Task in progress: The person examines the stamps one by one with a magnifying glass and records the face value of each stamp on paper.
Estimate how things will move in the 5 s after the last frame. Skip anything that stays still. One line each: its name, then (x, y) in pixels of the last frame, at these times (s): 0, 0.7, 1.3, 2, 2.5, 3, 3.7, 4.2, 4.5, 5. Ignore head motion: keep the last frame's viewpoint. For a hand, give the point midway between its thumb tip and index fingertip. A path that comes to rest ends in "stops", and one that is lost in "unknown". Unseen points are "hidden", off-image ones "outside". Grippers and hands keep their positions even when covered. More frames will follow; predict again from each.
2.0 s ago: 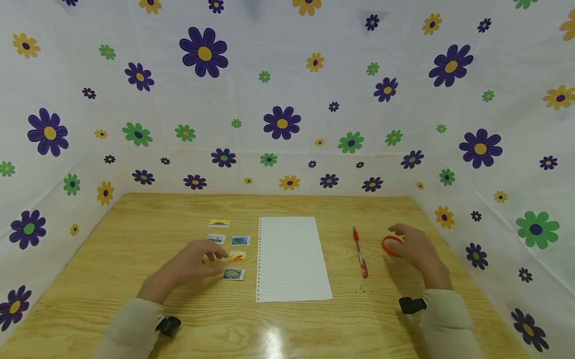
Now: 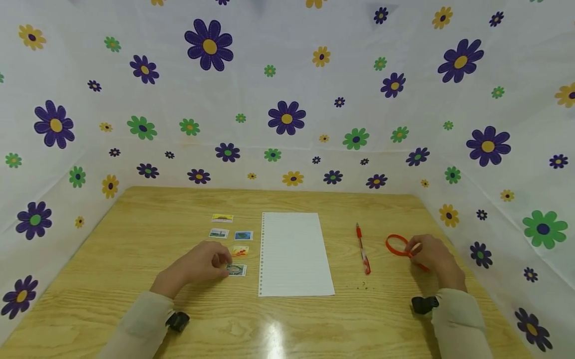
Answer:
red magnifying glass: (400, 246) (386, 238) (355, 231) (334, 233) (320, 235) (309, 237) (293, 241) (285, 244) (279, 246) (268, 251)
right hand: (408, 253) (396, 244) (365, 236) (345, 237) (334, 238) (323, 240) (307, 242) (300, 245) (295, 247) (284, 250)

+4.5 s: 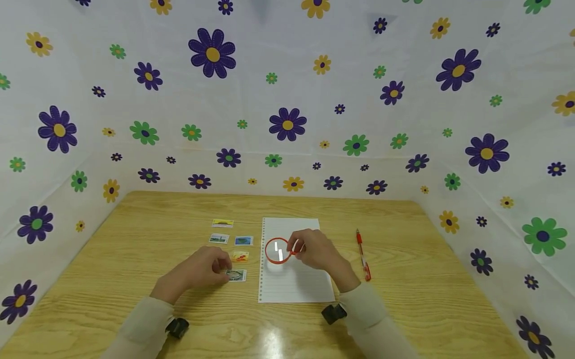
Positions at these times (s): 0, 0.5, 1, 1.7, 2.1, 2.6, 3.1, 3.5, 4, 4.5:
red magnifying glass: (279, 251) (269, 256) (258, 264) (252, 269) (249, 272) (248, 273) (248, 273) (248, 274) (248, 273) (257, 268)
right hand: (295, 252) (284, 255) (275, 261) (269, 266) (268, 267) (267, 268) (267, 269) (267, 269) (266, 269) (275, 264)

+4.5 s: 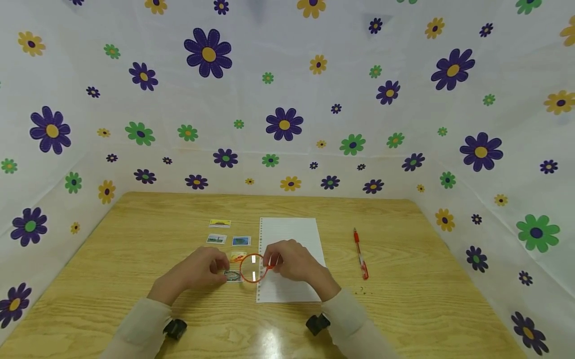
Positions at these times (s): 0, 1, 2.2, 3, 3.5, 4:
red magnifying glass: (255, 268) (295, 253) (352, 239) (389, 240) (395, 244) (400, 249)
right hand: (273, 264) (312, 252) (363, 244) (399, 246) (405, 249) (408, 254)

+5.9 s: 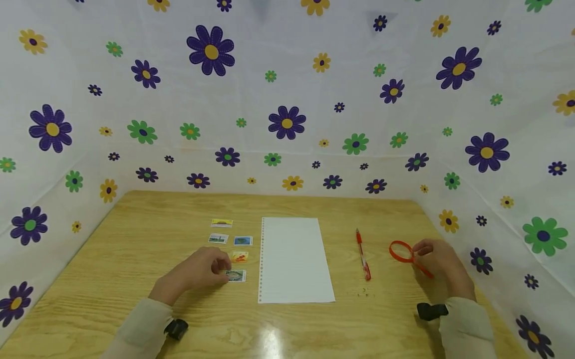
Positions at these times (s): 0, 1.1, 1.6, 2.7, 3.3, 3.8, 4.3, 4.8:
right hand: (412, 253) (386, 245) (382, 246) (378, 246) (370, 244) (365, 243) (359, 240) (358, 243)

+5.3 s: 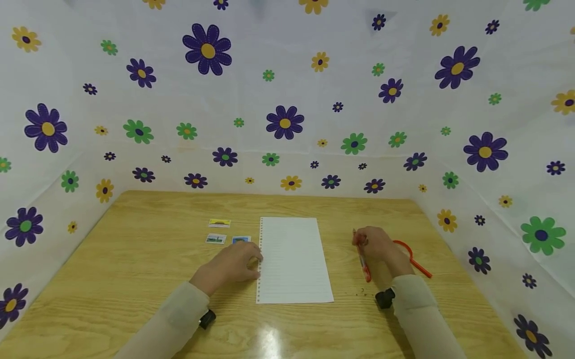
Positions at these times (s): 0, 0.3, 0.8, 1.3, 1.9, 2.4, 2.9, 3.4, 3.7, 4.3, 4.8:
red pen: (362, 255) (360, 258) (361, 258) (354, 257) (358, 237) (360, 216) (355, 215) (351, 220) (345, 222) (326, 222) (312, 220)
right hand: (358, 245) (357, 243) (357, 244) (356, 244) (354, 233) (350, 227) (343, 227) (333, 231) (325, 231) (308, 232) (294, 229)

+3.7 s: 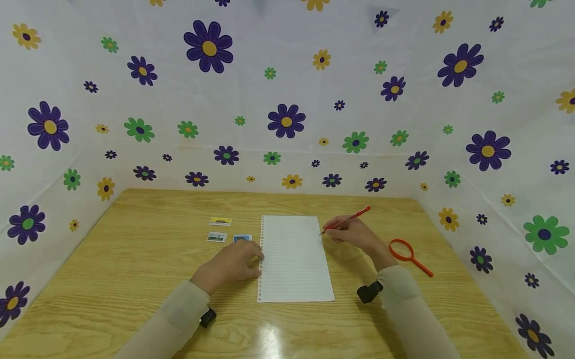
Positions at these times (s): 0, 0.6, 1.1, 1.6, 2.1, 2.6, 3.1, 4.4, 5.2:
red pen: (346, 220) (327, 220) (313, 219) (301, 215) (297, 215) (293, 214) stops
right hand: (326, 229) (310, 230) (295, 228) (284, 225) (281, 224) stops

